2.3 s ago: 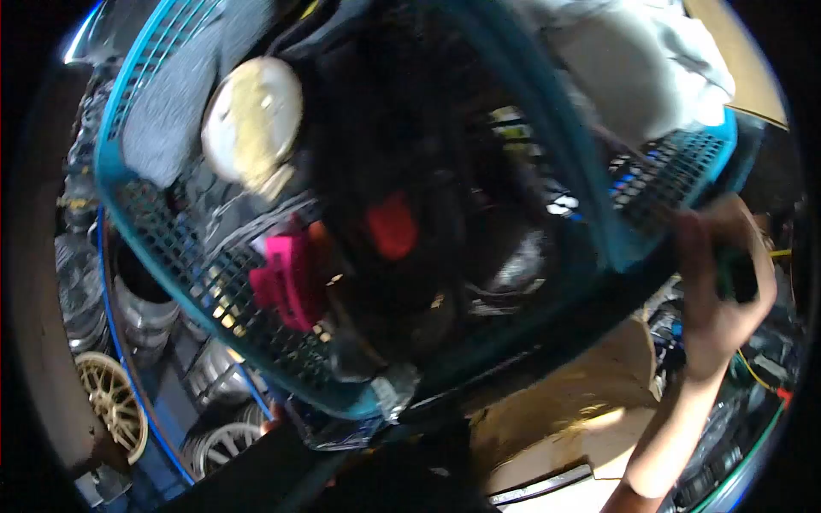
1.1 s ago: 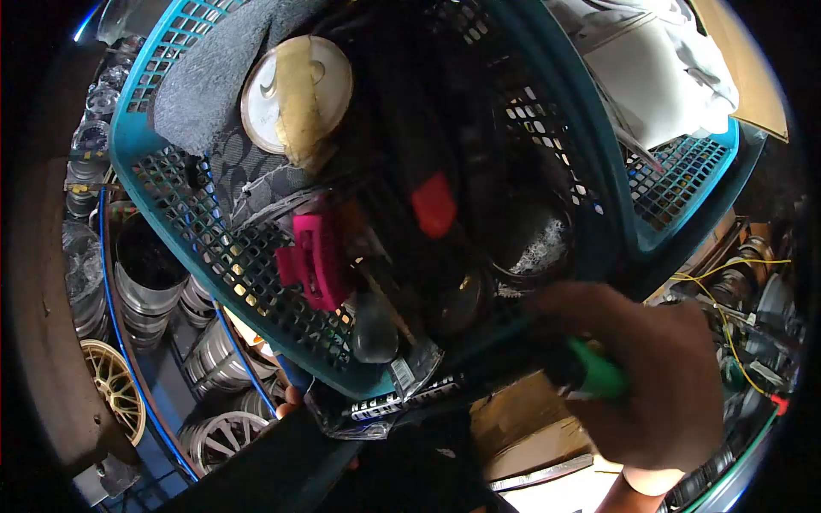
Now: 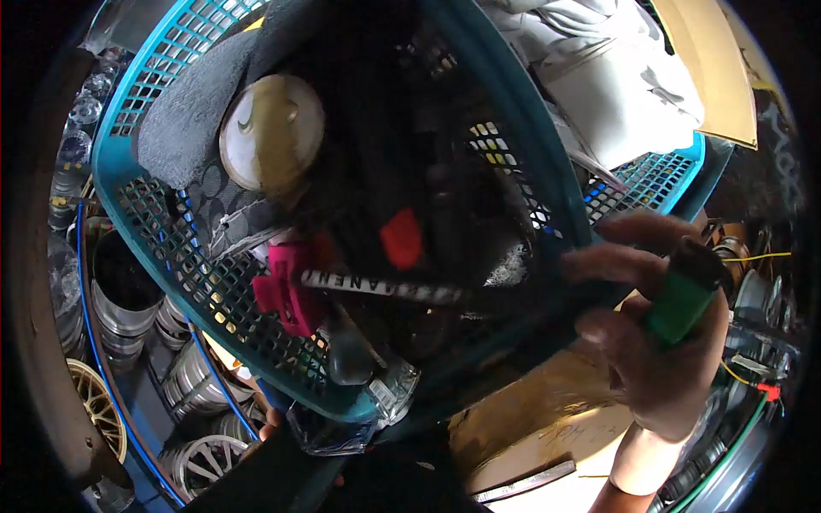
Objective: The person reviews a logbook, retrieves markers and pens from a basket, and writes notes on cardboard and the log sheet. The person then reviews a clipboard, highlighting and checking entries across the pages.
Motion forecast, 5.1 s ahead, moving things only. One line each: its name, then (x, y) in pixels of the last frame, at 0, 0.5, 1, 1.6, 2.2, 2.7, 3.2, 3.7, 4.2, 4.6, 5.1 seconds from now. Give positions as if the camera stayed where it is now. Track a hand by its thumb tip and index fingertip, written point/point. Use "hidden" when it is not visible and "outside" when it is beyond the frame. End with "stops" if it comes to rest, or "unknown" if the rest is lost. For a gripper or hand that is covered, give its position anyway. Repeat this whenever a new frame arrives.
green highlighter: (684, 295) (527, 352) (527, 390) (431, 410) (401, 456) (348, 490) (332, 468) outside outside outside outside
pink ballpoint pen: hidden (430, 421) hidden hidden hidden hidden hidden outside outside outside outside
right hand: (580, 303)/(617, 232) (572, 378)/(583, 351) (592, 400)/(586, 383) (496, 445)/(480, 389) (408, 460)/(430, 425) (347, 481)/(371, 459) (327, 478)/(344, 457) outside outside outside outside

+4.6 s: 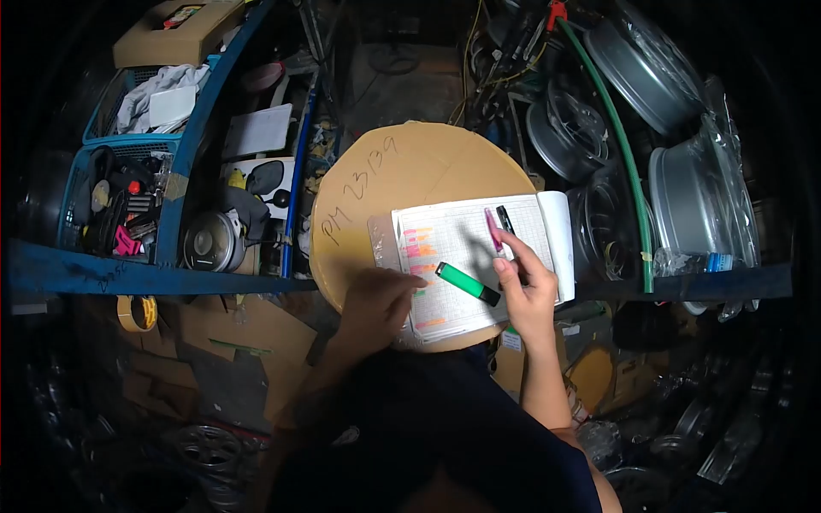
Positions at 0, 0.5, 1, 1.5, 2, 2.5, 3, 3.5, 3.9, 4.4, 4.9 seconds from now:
green highlighter: (468, 283) (457, 294) (451, 291) (356, 212) stops
pink ballpoint pen: (495, 235) (490, 267) (475, 248) (503, 258) (496, 273) (488, 263) (486, 265) (489, 260) (472, 268) (484, 278) (476, 296)
left hand: (408, 297)/(417, 286) (429, 307)/(435, 279) (429, 298)/(433, 275) (347, 232)/(342, 211) (401, 261)/(408, 241) (405, 278)/(408, 237) (405, 278)/(408, 238) (401, 257)/(405, 234) (402, 257)/(401, 229) (405, 266)/(404, 234) (404, 276)/(410, 234)
right hand: (493, 264)/(499, 237) (497, 277)/(493, 268) (480, 254)/(496, 258) (545, 240)/(530, 234) (548, 241)/(522, 274) (538, 234)/(508, 255) (517, 236)/(493, 238) (484, 247)/(484, 252) (443, 257)/(447, 249) (457, 269)/(462, 264) (445, 287)/(452, 281)

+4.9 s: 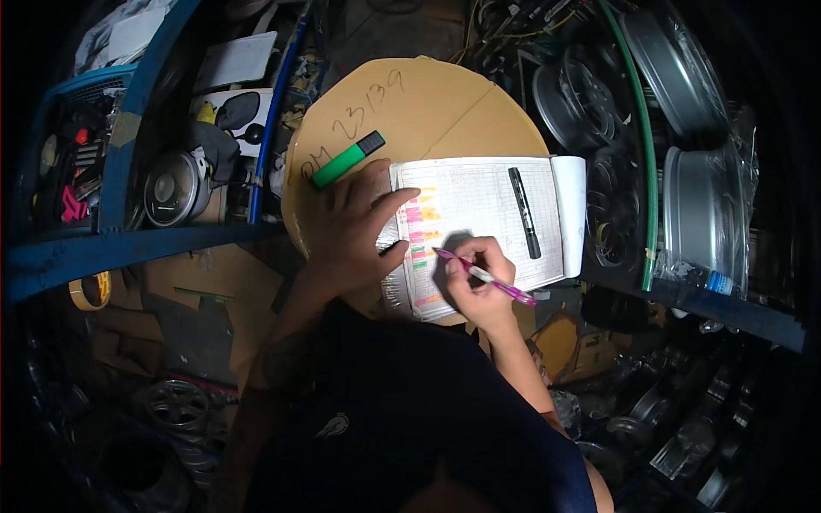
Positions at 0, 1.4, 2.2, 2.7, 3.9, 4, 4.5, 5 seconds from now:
green highlighter: (348, 159) (348, 159) (348, 159) (348, 159) (416, 211) (427, 224) (492, 291) (482, 268)
pink ballpoint pen: (485, 276) (460, 267) (460, 268) (482, 260) (448, 233) stops
left hand: (400, 242)/(415, 193) (393, 237)/(412, 197) (393, 236)/(411, 197) (394, 235)/(410, 201) (385, 204)/(389, 184) (395, 217)/(398, 193) (464, 330)/(447, 317) (424, 301)/(412, 280)
right hand: (449, 261)/(459, 255) (415, 251)/(427, 252) (416, 250)/(428, 253) (440, 241)/(449, 250) (441, 252)/(447, 220) (429, 254)/(433, 222) (498, 278)/(492, 280) (475, 267)/(479, 249)

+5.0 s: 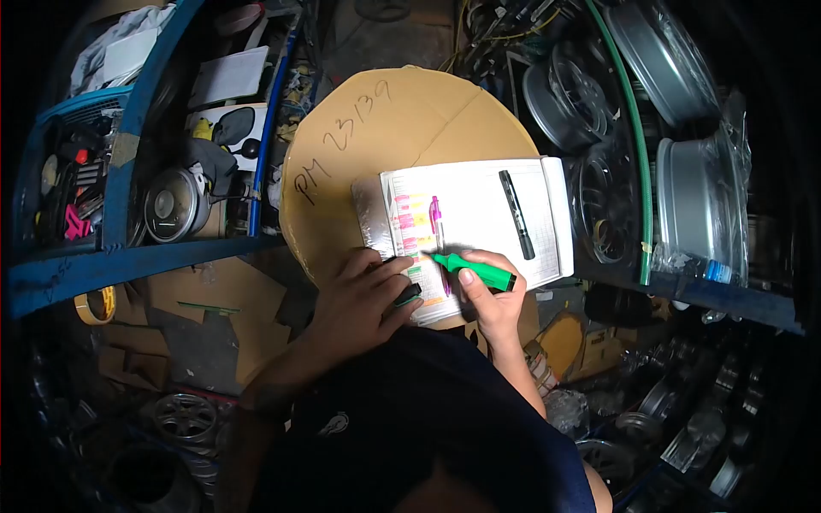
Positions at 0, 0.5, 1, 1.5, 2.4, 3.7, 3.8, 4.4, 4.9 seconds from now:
green highlighter: (475, 271) (448, 271) (437, 271) (444, 269) (457, 316) (395, 172) stops
pink ballpoint pen: (440, 240) (440, 240) (440, 240) (440, 240) (440, 240) (450, 245) (463, 248) (480, 233) (472, 245)
left hand: (417, 306)/(405, 285) (401, 304)/(406, 274) (401, 304)/(404, 276) (401, 305)/(403, 278) (409, 336)/(409, 317) (384, 208)/(385, 168) (383, 209)/(385, 170) (383, 208)/(386, 169) (400, 227)/(401, 187)
right hand: (466, 270)/(470, 252) (434, 274)/(442, 253) (426, 272)/(434, 251) (431, 270)/(440, 251) (452, 326)/(448, 304) (446, 232)/(452, 196) (458, 230)/(457, 192) (485, 213)/(500, 183) (483, 220)/(485, 224)

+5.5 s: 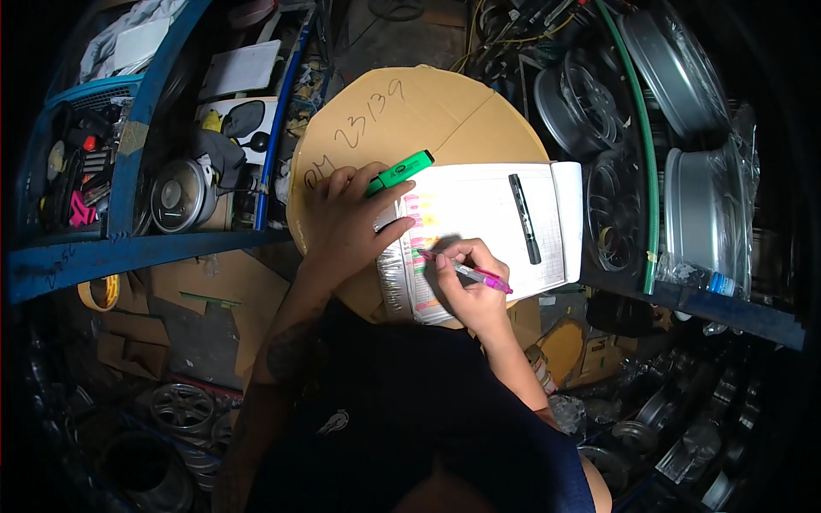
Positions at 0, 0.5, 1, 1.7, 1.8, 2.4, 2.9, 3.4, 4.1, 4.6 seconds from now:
green highlighter: (400, 173) (400, 171) (393, 175) (396, 166) (403, 168) (397, 194) (396, 189) (393, 191) (404, 207) (406, 208)
pink ballpoint pen: (467, 272) (517, 271) (524, 252) (445, 273) stops
black permanent marker: (525, 219) (525, 219) (525, 219) (525, 219) (526, 215) (447, 195) (464, 92) (409, 120) stops
black marker cap: hidden hidden hidden hidden hidden (380, 220) (368, 239) (404, 289) (378, 250) (379, 248)
left hand: (406, 225)/(407, 186) (404, 221)/(407, 188) (390, 208)/(396, 192) (380, 201)/(396, 178) (376, 200)/(396, 174) (396, 230)/(391, 195) (388, 247)/(378, 240) (417, 297)/(416, 275) (394, 247)/(381, 236) (394, 245)/(384, 231)
right hand: (440, 260)/(448, 256) (489, 259)/(497, 256) (551, 248)/(511, 236) (470, 258)/(476, 228) (512, 227)/(527, 211) (431, 189)/(446, 191) (478, 64)/(449, 82) (394, 128)/(388, 123) (397, 133)/(397, 131) (400, 129)/(398, 130)

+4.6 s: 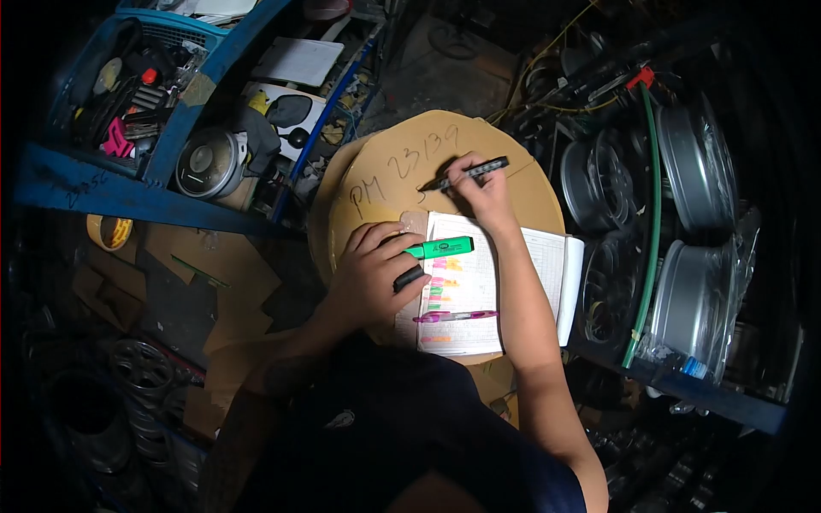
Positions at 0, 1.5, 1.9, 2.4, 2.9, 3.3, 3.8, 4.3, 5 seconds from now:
black permanent marker: (464, 174) (496, 165) (499, 167) (507, 159) (512, 158) (517, 156) (524, 157) (549, 187) (551, 220)
right hand: (451, 175)/(449, 175) (477, 164)/(476, 164) (484, 163)/(483, 165) (494, 152)/(492, 156) (498, 151)/(498, 154) (505, 150)/(504, 153) (513, 148)/(510, 152) (542, 178)/(535, 177) (549, 211)/(542, 209)

